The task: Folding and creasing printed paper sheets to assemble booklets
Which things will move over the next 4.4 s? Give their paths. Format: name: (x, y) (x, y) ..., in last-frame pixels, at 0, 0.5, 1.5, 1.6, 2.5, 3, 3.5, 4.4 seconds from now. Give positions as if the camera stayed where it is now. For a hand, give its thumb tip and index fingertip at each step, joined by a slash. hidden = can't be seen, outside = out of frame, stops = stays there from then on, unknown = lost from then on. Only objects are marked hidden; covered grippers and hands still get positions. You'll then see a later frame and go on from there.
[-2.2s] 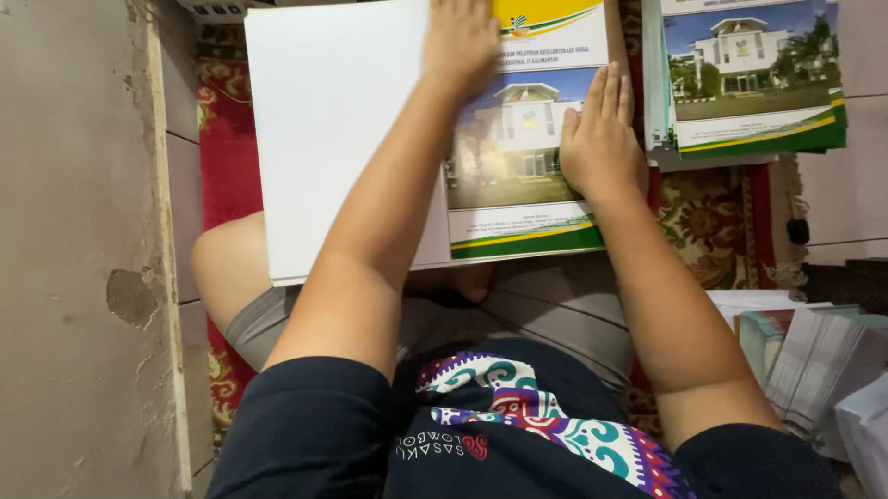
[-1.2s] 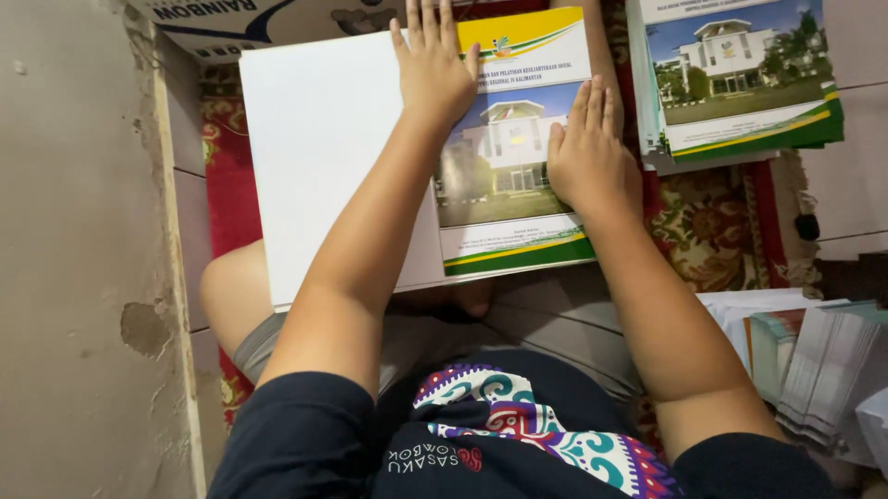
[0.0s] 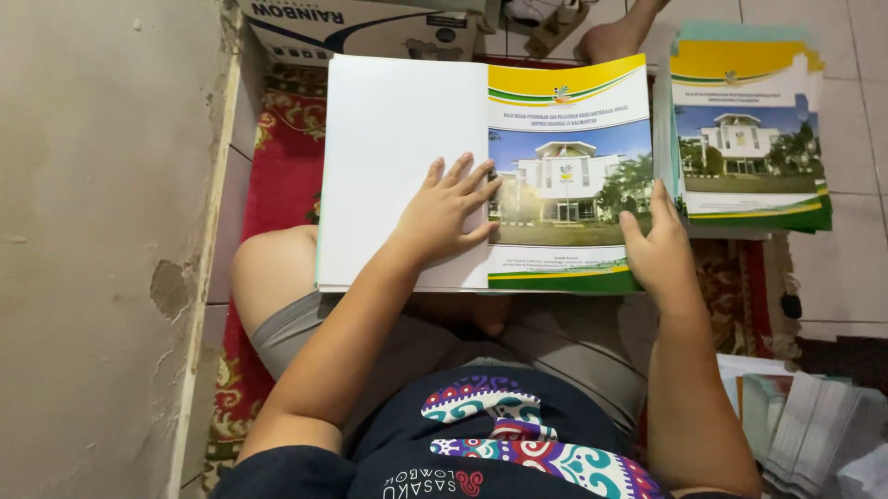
yellow and green printed folder: (566, 177) (554, 171) (490, 184) (486, 181) (483, 177) (484, 183) stops
left hand: (496, 228)/(502, 181) (494, 226)/(500, 179) (495, 195)/(497, 151) (475, 188)/(472, 145) (470, 191)/(459, 148) (465, 189)/(460, 148) (467, 192)/(463, 153) (522, 257)/(523, 215)
right hand: (624, 214)/(657, 185) (668, 184)/(639, 164) (484, 245)/(482, 204) (487, 241)/(482, 197) (475, 192)/(484, 148) (473, 119)/(488, 79) (473, 162)/(483, 121) (553, 150)/(581, 122)

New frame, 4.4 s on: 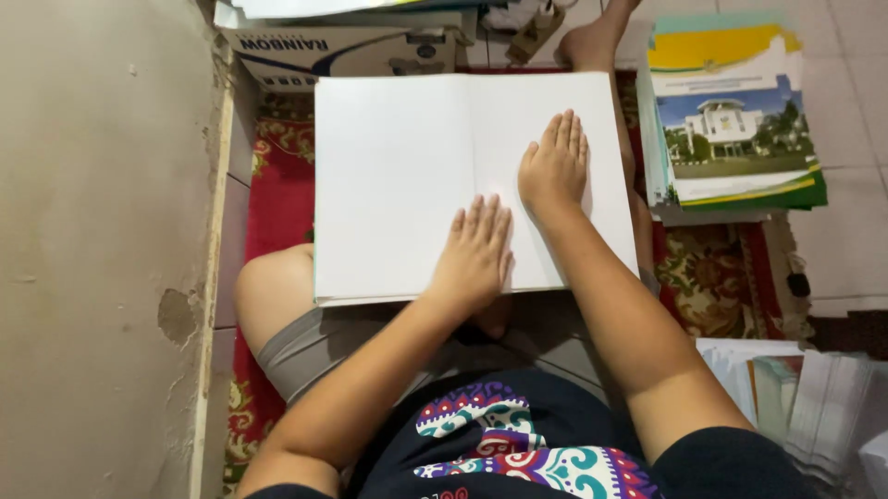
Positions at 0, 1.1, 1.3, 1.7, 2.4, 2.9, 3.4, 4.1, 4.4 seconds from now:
left hand: (510, 254)/(508, 212) (462, 163)/(450, 119) (456, 160)/(448, 118) (450, 164)/(438, 117) (518, 165)/(509, 134) (503, 160)/(498, 124) (497, 233)/(493, 190) (516, 227)/(495, 185) (514, 226)/(503, 182)
right hand: (533, 148)/(557, 119) (479, 211)/(478, 169) (468, 147)/(465, 104) (469, 149)/(477, 109) (530, 191)/(559, 151) (528, 189)/(560, 150) (532, 268)/(548, 221) (658, 248)/(651, 233) (648, 236)/(645, 249)

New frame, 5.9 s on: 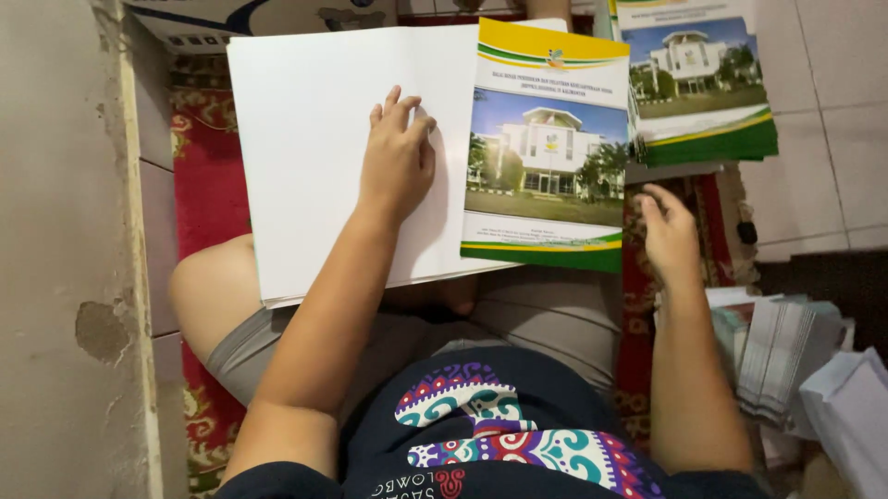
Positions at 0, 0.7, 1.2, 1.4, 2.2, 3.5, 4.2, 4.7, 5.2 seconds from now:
yellow and green printed folder: (547, 147) (508, 149) (500, 144) (504, 147) (501, 162) (514, 163) (502, 150) (508, 161) (506, 158)
left hand: (416, 143)/(431, 129) (422, 146)/(423, 107) (428, 144)/(424, 106) (428, 146)/(426, 108) (488, 246)/(486, 197) (443, 49)/(423, 21) (438, 123)/(422, 79) (434, 129)/(429, 80) (437, 125)/(418, 88)
right hand: (648, 199)/(642, 188) (596, 181)/(592, 155) (584, 166)/(594, 140) (519, 171)/(518, 142) (517, 177)/(531, 132) (513, 203)/(539, 157) (478, 74)/(483, 31) (547, 198)/(575, 150) (535, 284)/(549, 206)

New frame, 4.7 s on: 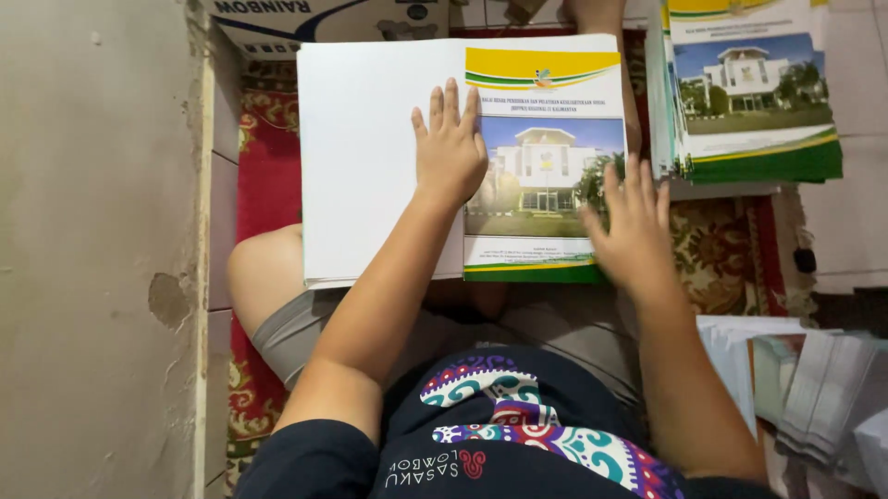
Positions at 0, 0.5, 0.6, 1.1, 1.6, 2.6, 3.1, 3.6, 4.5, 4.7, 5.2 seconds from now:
yellow and green printed folder: (544, 166) (542, 163) (542, 162) (540, 160) (546, 154) (545, 142) (531, 130) (464, 168) (456, 166) stops
left hand: (475, 134)/(473, 88) (478, 131)/(463, 95) (484, 132)/(463, 95) (486, 139)/(462, 96) (491, 141)/(466, 94) (487, 138)/(462, 96) (427, 140)/(424, 114) (463, 345)/(452, 345) (455, 354)/(455, 337) (454, 323)/(454, 324) (457, 196)/(452, 165)
right hand: (580, 204)/(611, 159) (564, 289)/(582, 213) (559, 287)/(583, 200) (564, 285)/(619, 188) (603, 221)/(639, 189) (690, 187)/(642, 170) (526, 205)/(526, 169) (471, 232)/(462, 191) (467, 232)/(462, 191) (468, 229)/(463, 190) (464, 237)/(466, 192)

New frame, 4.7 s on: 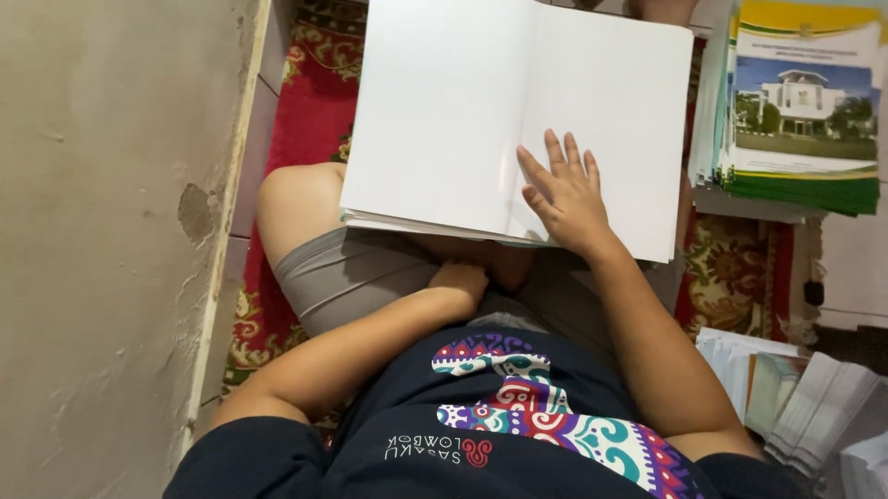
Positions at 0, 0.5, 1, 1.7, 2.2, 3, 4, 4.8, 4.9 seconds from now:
left hand: (474, 289)/(473, 290) (519, 151)/(523, 118) (505, 155)/(509, 113) (504, 157)/(499, 113) (500, 159)/(498, 112) (499, 153)/(497, 109) (556, 50)/(550, 1) (520, 180)/(523, 134) (519, 179)/(523, 133)
right hand: (520, 190)/(519, 152) (510, 199)/(519, 156) (513, 184)/(514, 141) (513, 148)/(518, 102) (512, 98)/(522, 50) (546, 72)/(563, 35) (565, 123)/(579, 82) (524, 28)/outside (524, 35)/outside

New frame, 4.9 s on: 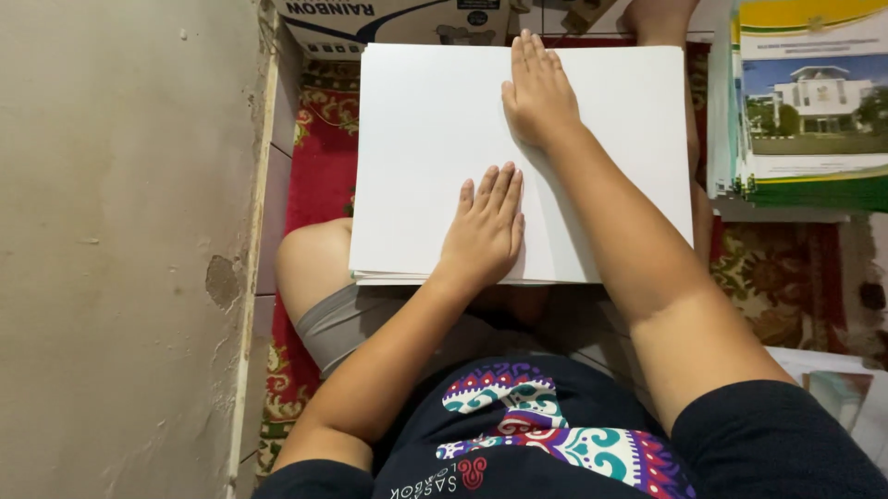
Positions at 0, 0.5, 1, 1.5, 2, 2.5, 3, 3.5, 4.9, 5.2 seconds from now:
yellow and green printed folder: (523, 164) (521, 164) (518, 157) (526, 162) (514, 157) (512, 156) (510, 156) (504, 162) (429, 161) (429, 161)
yellow and green printed folder: (816, 94) (816, 94) (816, 94) (816, 94) (816, 94) (831, 132) (827, 129) (853, 102) (594, 163) (593, 158)
left hand: (520, 218)/(518, 173) (535, 179)/(522, 158) (511, 51)/(506, 62) (557, 167)/(566, 125) (553, 170)/(562, 127) (555, 168)/(563, 128) (555, 166)/(562, 128) (554, 167)/(560, 127) (538, 153)/(524, 111) (535, 152)/(524, 104)
right hand: (507, 82)/(519, 39) (526, 245)/(537, 198) (538, 284)/(541, 206) (566, 228)/(566, 193) (755, 189)/(776, 176) (747, 187)/(769, 175) (751, 187)/(768, 174) (826, 144)/(814, 150) (687, 217)/(689, 186) (640, 199)/(641, 168)

